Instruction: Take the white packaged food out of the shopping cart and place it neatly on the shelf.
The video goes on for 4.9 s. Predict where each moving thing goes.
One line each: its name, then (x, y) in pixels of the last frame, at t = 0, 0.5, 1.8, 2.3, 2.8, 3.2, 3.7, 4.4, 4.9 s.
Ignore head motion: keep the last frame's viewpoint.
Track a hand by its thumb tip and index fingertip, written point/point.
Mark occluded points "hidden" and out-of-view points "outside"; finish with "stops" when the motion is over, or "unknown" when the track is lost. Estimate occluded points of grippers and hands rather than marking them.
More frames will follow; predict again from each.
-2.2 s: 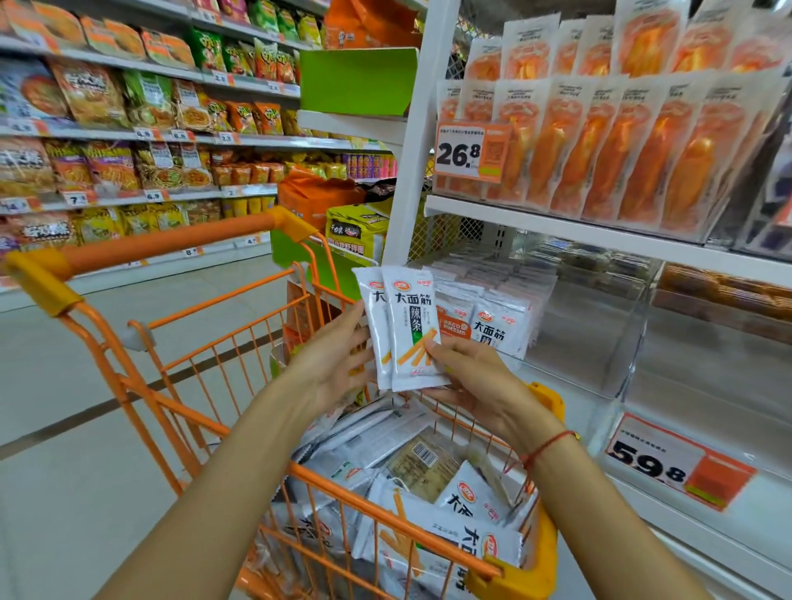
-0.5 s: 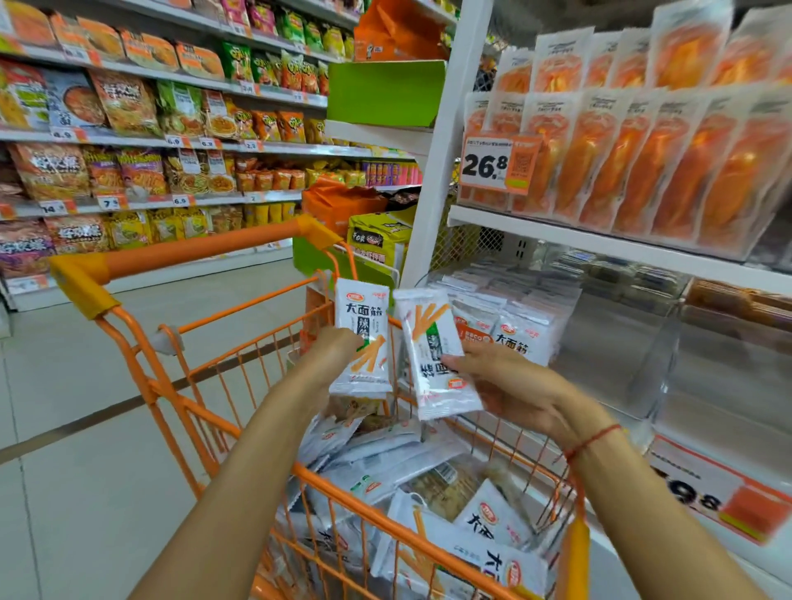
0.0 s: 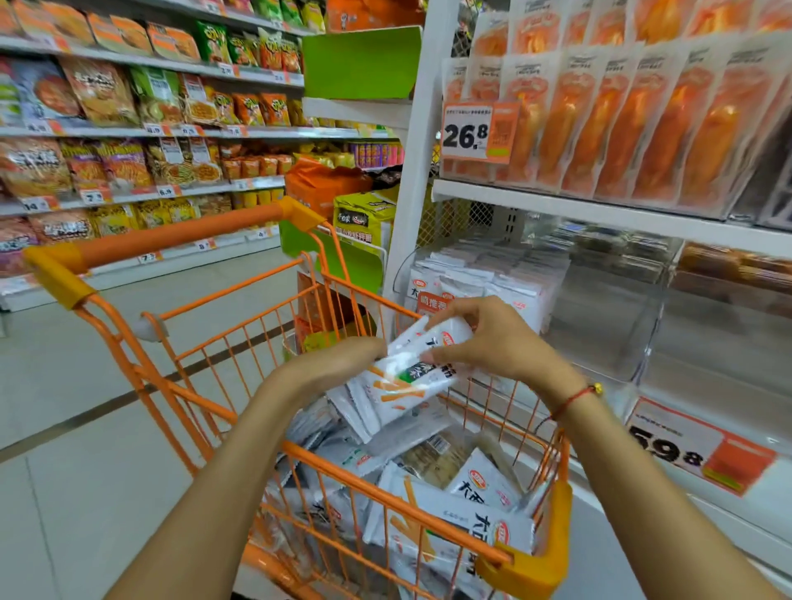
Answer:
white snack packets: (406, 374) (392, 346) (581, 285) (584, 289) (587, 292) stops
white snack packets: (402, 435) (402, 435) hidden hidden hidden hidden hidden (400, 427) (432, 361)
right hand: (421, 360)/(425, 330) (413, 318)/(439, 277) (566, 304)/(594, 286) unknown

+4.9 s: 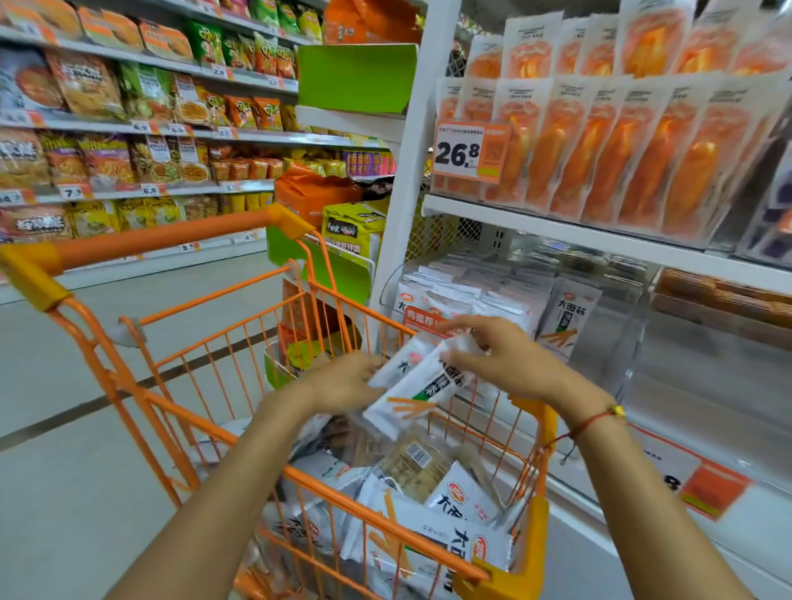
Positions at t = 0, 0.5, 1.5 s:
white snack packets: (418, 384) (442, 375) (380, 324)
left hand: (399, 396)/(398, 393) (399, 368)/(421, 357) (385, 320)/(368, 321)
right hand: (438, 353)/(429, 333) (463, 335)/(465, 347) (432, 487)/(457, 485)

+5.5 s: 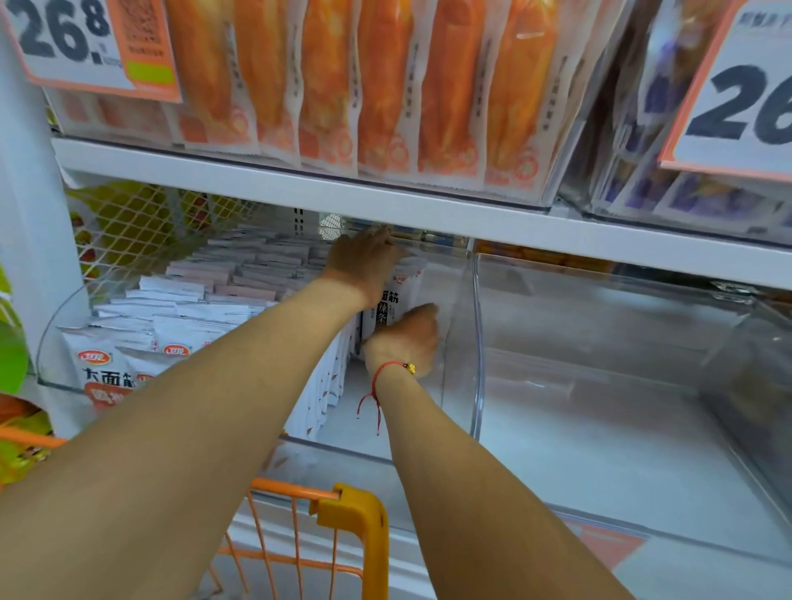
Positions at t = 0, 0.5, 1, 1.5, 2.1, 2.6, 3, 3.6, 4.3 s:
white snack packet: outside outside outside outside outside outside outside outside (114, 558)
left hand: (373, 279)/(411, 238) (375, 273)/(389, 261) (324, 309)/(350, 279) outside/(133, 598) outside outside outside outside/(68, 561) outside/(132, 598)
right hand: (384, 333)/(406, 316) (381, 332)/(392, 320) (356, 381)/(373, 354) outside outside outside outside (82, 575)/(139, 471) (188, 469)/(167, 424)

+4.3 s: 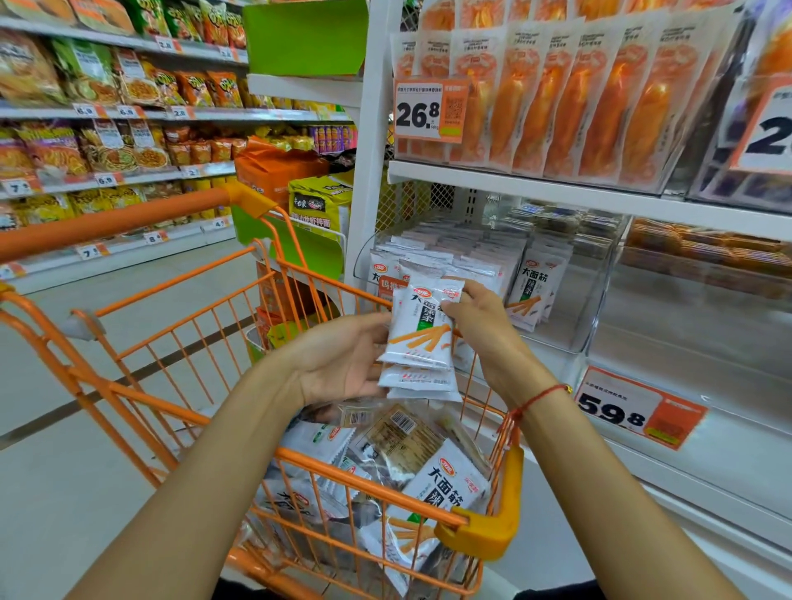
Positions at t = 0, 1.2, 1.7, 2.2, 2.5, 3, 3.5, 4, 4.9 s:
white snack packets: (421, 334) (483, 276) (542, 272) (531, 274) (536, 279) (535, 281) (536, 279) (525, 292) (525, 292)
white snack packets: (427, 507) (427, 507) (427, 507) (427, 507) (427, 507) (427, 507) (427, 507) (427, 507) (423, 475)
white snack packet: (422, 322) (483, 276) (542, 272) (531, 274) (536, 279) (534, 281) (536, 279) (525, 292) (525, 292)
left hand: (402, 313)/(423, 342) (472, 258)/(457, 275) (498, 231)/(486, 240) (521, 255)/(533, 230) (519, 269)/(539, 238) (520, 270)/(536, 239) (516, 273)/(531, 234) (486, 277)/(483, 253) (322, 435)/(329, 421)
right hand: (444, 303)/(433, 287) (486, 298)/(479, 299) (541, 273)/(564, 281) (516, 279)/(542, 279) (518, 285)/(562, 286) (538, 285)/(561, 270) (509, 310)/(516, 296) (529, 292)/(509, 288) (404, 470)/(429, 457)

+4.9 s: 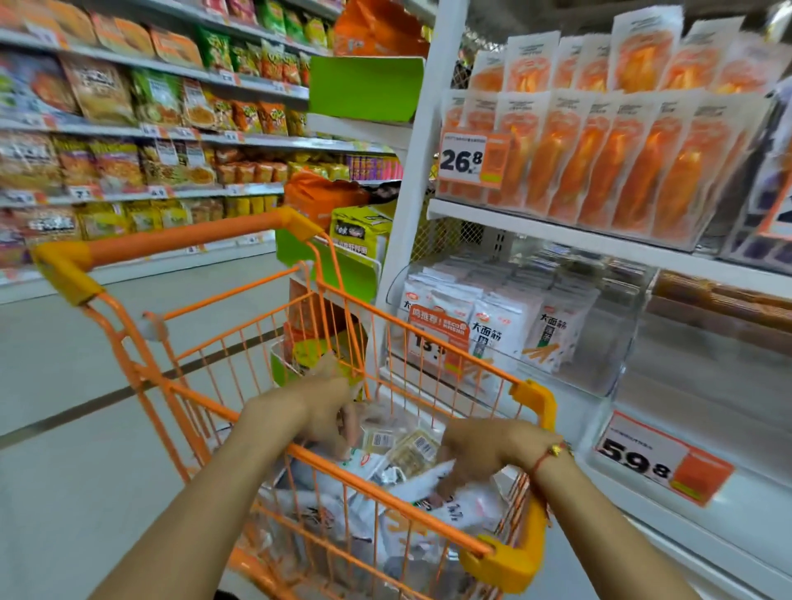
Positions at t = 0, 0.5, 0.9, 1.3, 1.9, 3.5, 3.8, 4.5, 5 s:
white snack packets: (439, 505) (434, 422) (445, 357) (420, 393) (382, 354) (444, 376) (433, 346) (554, 321) (553, 325)
left hand: (349, 452)/(356, 440) (363, 483)/(370, 431) (360, 336)/(363, 347) (406, 338)/(418, 351) (390, 348)/(394, 328) unknown
right hand: (426, 495)/(450, 485) (448, 431)/(442, 406) (469, 346)/(474, 318) (418, 360)/(432, 321) (406, 334)/(411, 329) (461, 308)/(474, 325) (451, 313)/(456, 352) (561, 331)/(554, 326) (546, 334)/(574, 327)

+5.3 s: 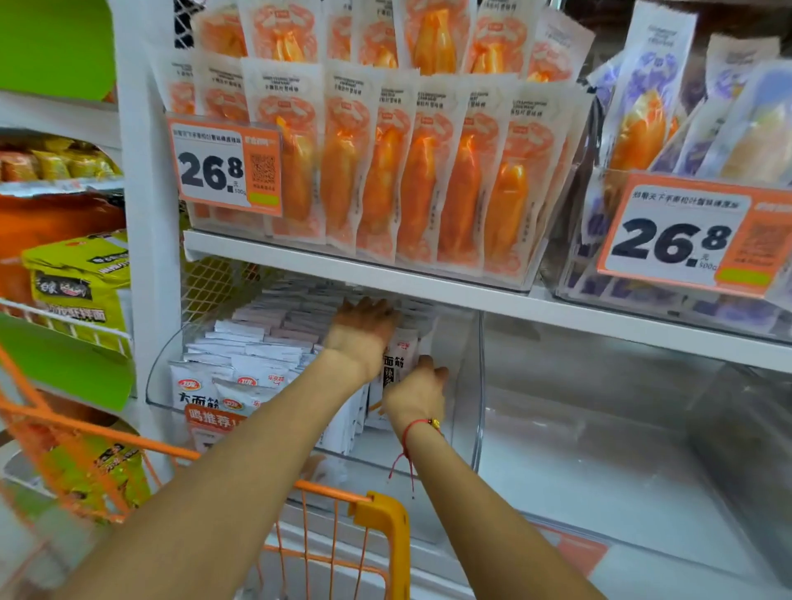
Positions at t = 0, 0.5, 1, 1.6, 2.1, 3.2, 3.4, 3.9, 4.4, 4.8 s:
white snack packets: (396, 367) (400, 383) (400, 374) (390, 396) stops
left hand: (378, 346)/(399, 307) (384, 361)/(397, 318) (386, 356)/(398, 317) (318, 406)/(327, 369) outside outside outside outside/(53, 548) (95, 551)/(139, 494) outside/(32, 522)
right hand: (402, 390)/(416, 370) (387, 413)/(393, 407) (379, 416)/(390, 388) (382, 407)/(365, 378) outside outside outside (141, 517)/(140, 501) (134, 524)/(152, 512) (51, 484)/(48, 481)

